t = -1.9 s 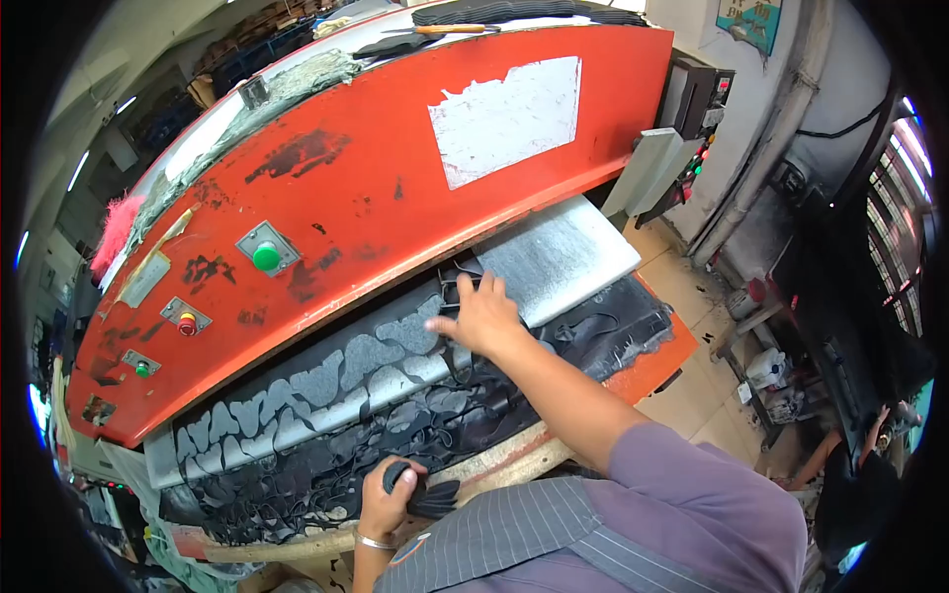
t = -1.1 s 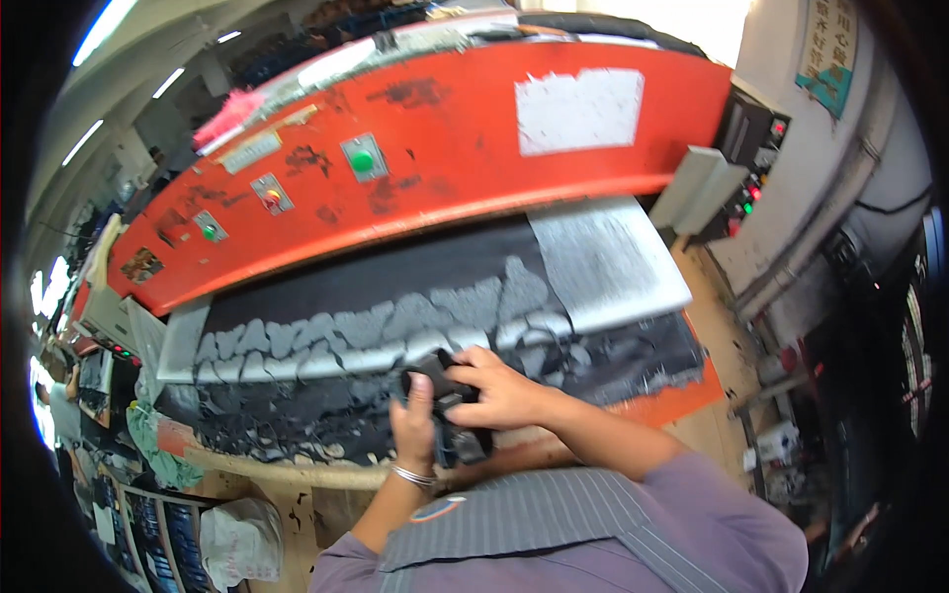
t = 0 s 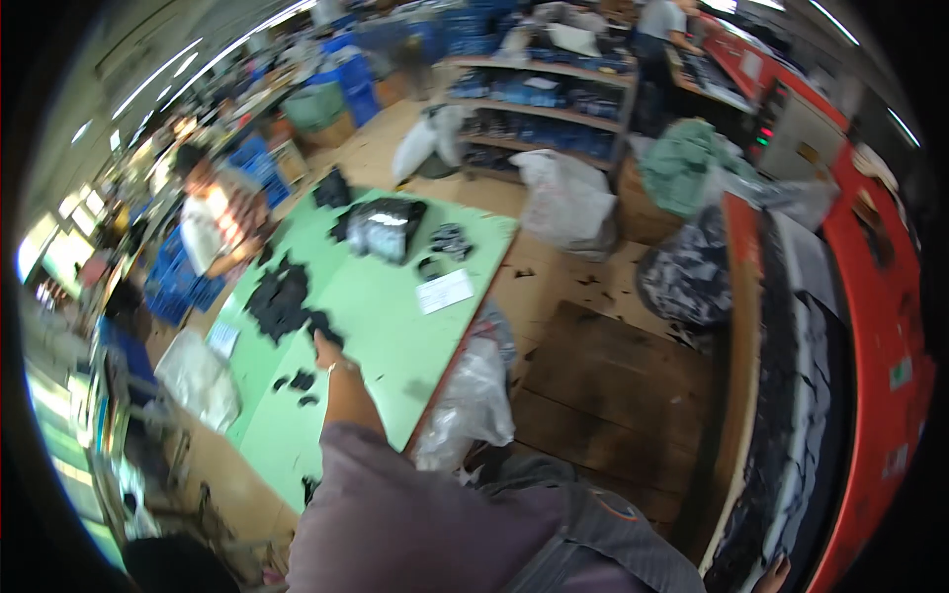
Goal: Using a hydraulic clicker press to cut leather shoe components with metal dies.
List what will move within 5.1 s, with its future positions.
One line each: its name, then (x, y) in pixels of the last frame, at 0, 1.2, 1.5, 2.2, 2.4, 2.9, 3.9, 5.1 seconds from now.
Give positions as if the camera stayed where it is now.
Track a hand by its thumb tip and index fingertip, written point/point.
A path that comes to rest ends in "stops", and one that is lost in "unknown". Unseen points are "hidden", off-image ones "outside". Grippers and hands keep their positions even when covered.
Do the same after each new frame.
metal cutting die: hidden (758, 479) (758, 479) (758, 479) (758, 479) (740, 497) (803, 295) hidden
black leather sheet: (823, 408) (823, 422) (822, 421) (823, 432) (828, 355) stops
left hand: (312, 329)/(320, 345) (816, 270)/(808, 256) (817, 263)/(809, 253) (818, 285)/(825, 269) (792, 364)/(809, 359) (783, 318)/(785, 321) (785, 271)/(800, 261) (870, 330)/(861, 331)
right hand: (782, 552)/(795, 546) outside outside (761, 584)/outside (766, 512)/(778, 523) (726, 499)/(732, 508) (797, 302)/(815, 304) unknown

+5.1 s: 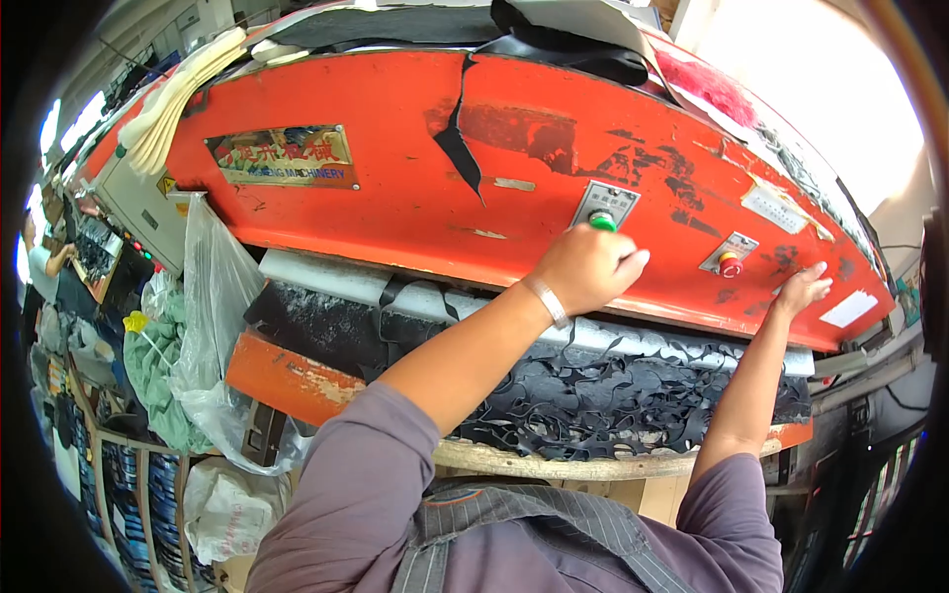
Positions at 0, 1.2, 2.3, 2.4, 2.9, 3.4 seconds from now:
metal cutting die: hidden hidden (465, 233) (491, 249) (505, 264) (503, 268)
left hand: (638, 255)/(620, 264) (439, 439)/(425, 442) (428, 292)/(421, 271) (451, 285)/(442, 254) (464, 275)/(447, 237) (460, 286)/(449, 241)
right hand: (821, 263)/(830, 279) (819, 258)/(820, 245) (493, 237)/(500, 220) (512, 253)/(528, 231) (503, 298)/(525, 262) (503, 302)/(522, 273)

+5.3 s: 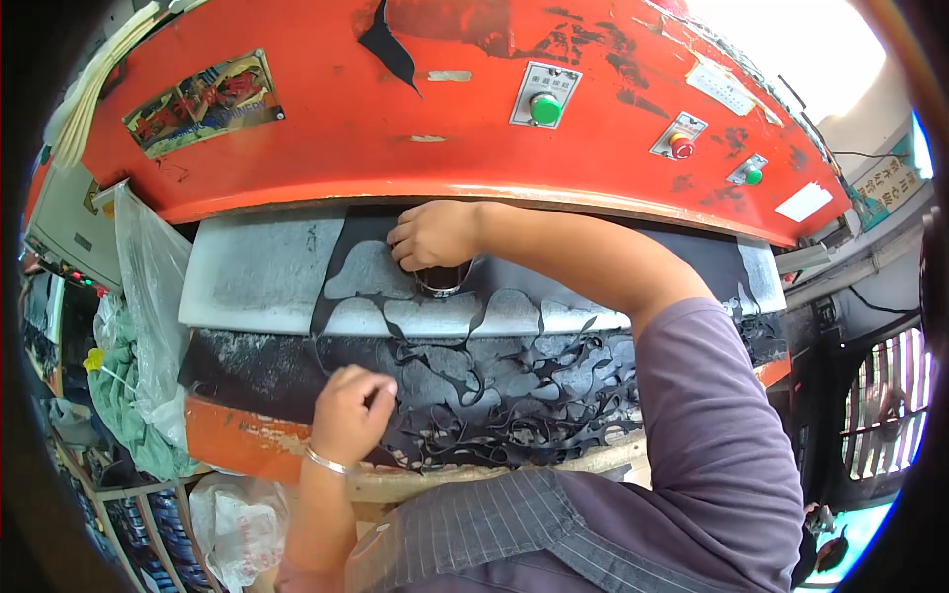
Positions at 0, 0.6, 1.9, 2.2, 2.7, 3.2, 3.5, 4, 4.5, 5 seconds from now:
metal cutting die: (439, 267) (509, 249) hidden hidden (529, 259) (520, 230) (559, 250) (571, 253) (564, 264) (564, 264)
black leather sheet: (541, 289) (541, 289) (541, 289) (609, 318) (575, 295) (557, 273) stops
sliding press table with white cutting board: (489, 316) (489, 316) (489, 316) (565, 328) (551, 316) stops
left hand: (395, 393)/(392, 390) (461, 299)/(453, 247) (569, 245)/(547, 264) (548, 456)/(536, 464) (528, 456)/(519, 461) (502, 336)/(501, 318) (526, 271)/(508, 225) (532, 270)/(513, 220) (516, 240)/(510, 216) (577, 333)/(554, 348)
right hand: (427, 262)/(422, 259) (535, 269)/(551, 251) (751, 212)/(770, 199) (609, 483)/(589, 441) (550, 385)/(534, 348) (528, 258)/(529, 212) (548, 265)/(576, 220) (565, 301)/(586, 251) (651, 258)/(688, 220) (729, 288)/(748, 265)

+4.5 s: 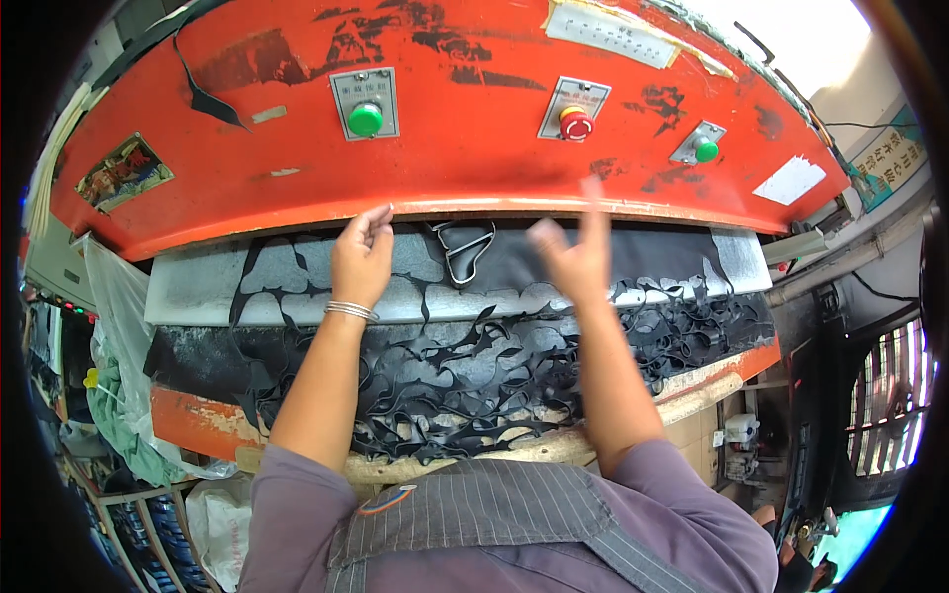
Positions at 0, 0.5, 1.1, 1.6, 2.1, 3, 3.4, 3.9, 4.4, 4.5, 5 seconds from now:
metal cutting die: (463, 249) (463, 249) (463, 249) (443, 212) (529, 245) (535, 252) (533, 270) (533, 270) (533, 270) (533, 270) (518, 236)
black leather sheet: (497, 282) (497, 282) (495, 281) (539, 246) (539, 246) (539, 246) (539, 246) (539, 246) (517, 302) (515, 301) (529, 254)
sliding press table with white cutting board: (467, 305) (467, 305) (468, 282) (493, 288) (503, 306) (503, 306) (503, 306) (503, 306) (500, 299) (504, 306) (527, 301)
left hand: (386, 226)/(383, 205) (400, 309)/(385, 327) (442, 439)/(434, 437) (440, 453)/(434, 449) (485, 298)/(477, 275) (494, 286)/(487, 270) (434, 252)/(419, 240) (498, 389)/(480, 394) (541, 444)/(530, 438) (540, 444)/(526, 443) (571, 390)/(571, 360)
right hand: (539, 230)/(591, 184) (645, 255)/(675, 227) (459, 452)/(457, 427) (422, 253)/(466, 200) (555, 266)/(530, 211) (572, 286)/(568, 247) (630, 242)/(651, 203) (604, 394)/(608, 369) (564, 450)/(562, 425) (562, 439)/(566, 420) (520, 226)/(517, 224)

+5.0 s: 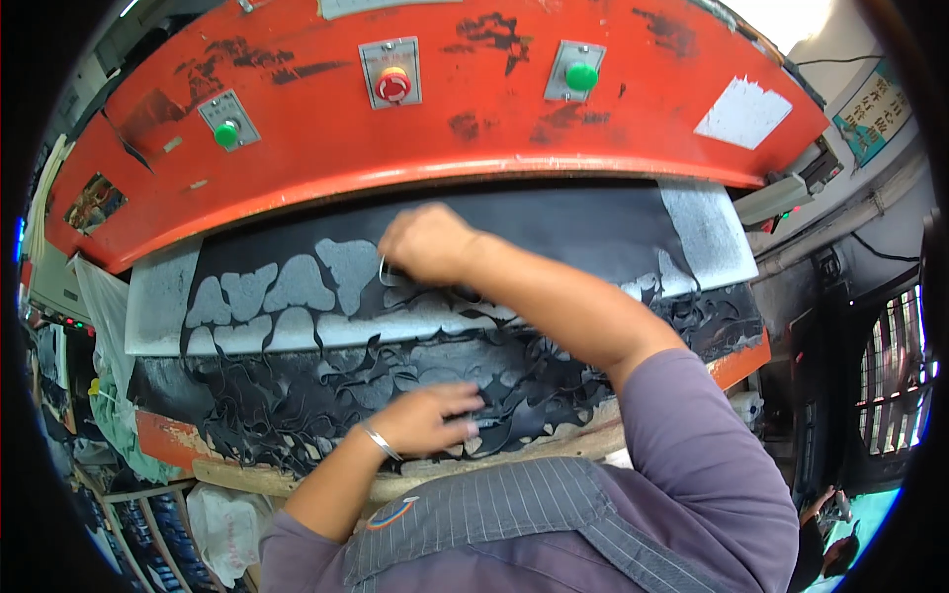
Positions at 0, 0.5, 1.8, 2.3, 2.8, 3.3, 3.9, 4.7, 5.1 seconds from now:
metal cutting die: (408, 264) (492, 272) (512, 288) (512, 288) (512, 288) (520, 273) (571, 254) (569, 266) (559, 268)
black leather sheet: (437, 274) (437, 274) (437, 274) (437, 320) (435, 288) stops
sliding press table with white cutting board: (442, 323) (442, 323) (442, 323) (442, 326) (462, 308) (481, 318) stops
left hand: (469, 423)/(475, 390) (454, 299)/(427, 254) (175, 241)/(195, 254) (509, 468)/(502, 462) (525, 435)/(507, 437) (533, 416)/(534, 392) (529, 306)/(513, 260) (408, 257)/(393, 233) (251, 285)/(264, 298)
right hand: (406, 254)/(407, 251) (520, 261)/(541, 246) (624, 189)/(646, 184) (537, 483)/(535, 453) (516, 346)/(512, 340) (497, 252)/(490, 251) (603, 277)/(603, 243) (603, 277)/(621, 223) (603, 255)/(626, 230)

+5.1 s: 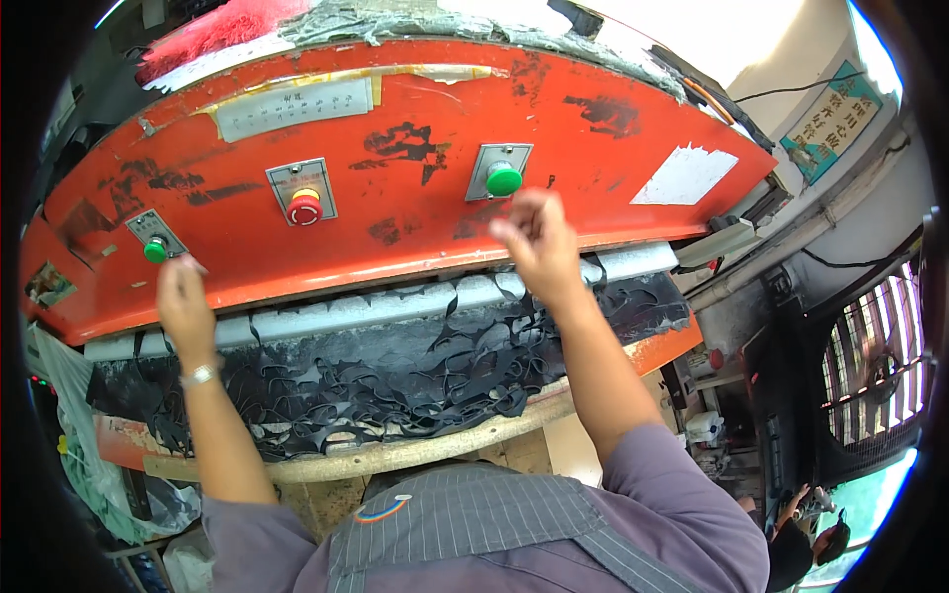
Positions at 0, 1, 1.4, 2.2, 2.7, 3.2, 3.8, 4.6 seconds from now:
metal cutting die: (465, 262) (447, 269) (508, 237) (526, 260) hidden hidden (526, 239) (526, 344)
black leather sheet: (356, 326) (356, 326) (356, 326) (356, 326) (356, 326) (356, 326) (386, 282) (496, 248)
sliding press table with white cutting board: (383, 326) (383, 326) (383, 326) (383, 326) (383, 326) (383, 326) (456, 287) (554, 294)
left hand: (193, 265)/(204, 279) (414, 396)/(412, 386) (459, 269)/(442, 240) (498, 290)/(472, 249) (238, 244)/(202, 237) (333, 364)/(334, 362) (483, 423)/(472, 420) (476, 351)/(465, 333)
right hand: (488, 235)/(510, 212) (437, 260)/(435, 258) (532, 234)/(534, 238) (546, 289)/(553, 259) (498, 243)/(518, 196) (496, 382)/(505, 357) (534, 425)/(527, 401) (525, 386)/(503, 332)

